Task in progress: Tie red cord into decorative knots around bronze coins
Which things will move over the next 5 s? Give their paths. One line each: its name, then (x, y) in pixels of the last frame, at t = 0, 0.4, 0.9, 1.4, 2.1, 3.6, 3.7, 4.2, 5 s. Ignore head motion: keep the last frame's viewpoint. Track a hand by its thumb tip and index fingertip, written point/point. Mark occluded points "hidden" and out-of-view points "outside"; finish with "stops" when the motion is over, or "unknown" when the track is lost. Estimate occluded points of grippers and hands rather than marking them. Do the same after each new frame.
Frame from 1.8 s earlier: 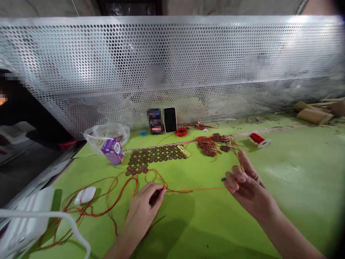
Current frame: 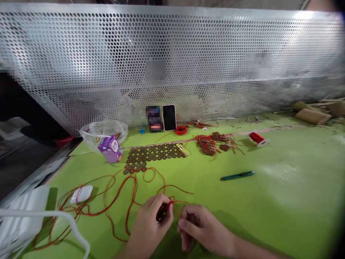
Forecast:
bronze coin charm with red cord: (163, 211) (169, 216) (175, 217) (171, 215) (175, 230) (158, 203) (159, 204) (167, 216) (176, 220)
left hand: (169, 206)/(169, 211) (171, 213)/(174, 217) (172, 217)/(178, 223) (171, 210)/(174, 216) (176, 230)/(180, 233) (165, 193)/(163, 191) (167, 195)/(165, 191) (166, 198)/(170, 199) (183, 212)/(183, 206)
right hand: (176, 220)/(183, 231) (178, 218)/(182, 205) (182, 211)/(184, 211) (221, 171)/(219, 172) (241, 153)/(239, 152) (174, 175)/(169, 173) (171, 190)/(165, 185) (168, 210)/(164, 202) (176, 204)/(173, 198)

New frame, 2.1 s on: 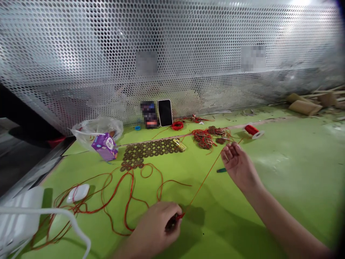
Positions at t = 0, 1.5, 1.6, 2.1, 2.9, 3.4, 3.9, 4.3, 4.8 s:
bronze coin charm with red cord: (173, 222) (155, 198) (157, 198) (165, 209) (174, 212) (173, 215) (177, 220) (179, 225) (181, 227)
left hand: (174, 222)/(178, 224) (162, 188)/(160, 186) (164, 190)/(162, 186) (163, 193)/(167, 193) (180, 205)/(181, 199) (177, 207)/(178, 201) (180, 209)/(180, 204) (183, 213)/(184, 210) (184, 214)/(185, 210)
right hand: (236, 146)/(234, 145) (170, 170)/(166, 168) (168, 185)/(162, 180) (166, 204)/(162, 196) (173, 197)/(170, 192) (173, 194)/(173, 192) (178, 206)/(178, 197) (182, 204)/(182, 192) (190, 198)/(186, 187)

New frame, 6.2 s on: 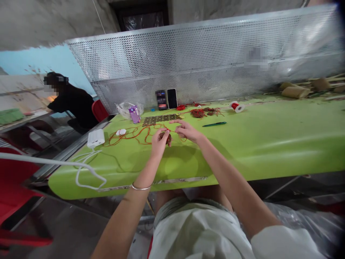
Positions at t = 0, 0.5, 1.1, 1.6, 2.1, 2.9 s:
right hand: (176, 131)/(170, 124) (175, 130)/(168, 125) (171, 127)/(171, 130) (176, 123)/(174, 119) (176, 130)/(172, 129) (174, 131)/(174, 132)

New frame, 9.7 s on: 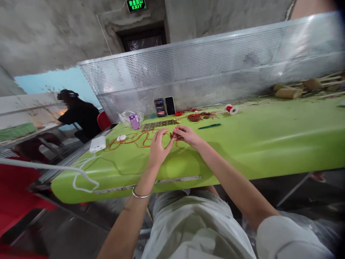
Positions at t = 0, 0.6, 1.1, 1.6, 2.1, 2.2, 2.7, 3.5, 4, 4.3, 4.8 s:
bronze coin charm with red cord: (174, 136) (168, 141) (168, 142) (167, 142) (168, 143) (167, 142) (167, 142) (167, 142) (167, 142) (167, 141) (176, 140)
left hand: (173, 140)/(170, 132) (173, 141)/(172, 138) (172, 142)/(172, 142) (171, 141)/(172, 140) (172, 141)/(173, 141) (172, 141)/(173, 140) (172, 141)/(172, 141) (171, 141)/(173, 140) (172, 141)/(173, 139) (173, 139)/(173, 138) (175, 136)/(176, 137)
right hand: (172, 131)/(174, 135) (174, 135)/(175, 138) (173, 137)/(174, 140) (174, 140)/(173, 141) (173, 140)/(174, 140) (173, 141)/(173, 140) (174, 139)/(174, 140) (174, 138)/(174, 140) (175, 137)/(173, 140) (173, 137)/(173, 140) (177, 131)/(178, 137)

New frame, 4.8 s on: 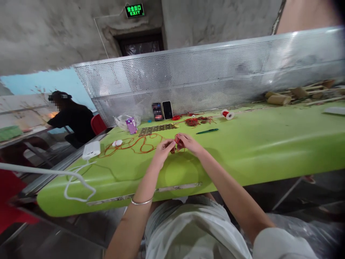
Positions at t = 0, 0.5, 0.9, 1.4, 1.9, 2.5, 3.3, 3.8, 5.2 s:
bronze coin charm with red cord: (176, 145) (163, 145) (162, 144) (162, 144) (151, 142) (154, 142) (167, 145) (165, 145) (170, 146)
left hand: (175, 141)/(175, 142) (162, 137)/(164, 137) (161, 137)/(162, 137) (162, 138)/(162, 137) (149, 137)/(150, 136) (152, 137)/(154, 137) (171, 141)/(170, 142) (170, 140)/(170, 141) (176, 143)/(176, 142)
right hand: (176, 136)/(177, 142) (170, 150)/(173, 156) (182, 132)/(175, 133) (208, 125)/(201, 118) (180, 142)/(173, 145) (186, 130)/(183, 129) (199, 129)/(198, 125) (176, 149)/(180, 145) (177, 144)/(176, 140)

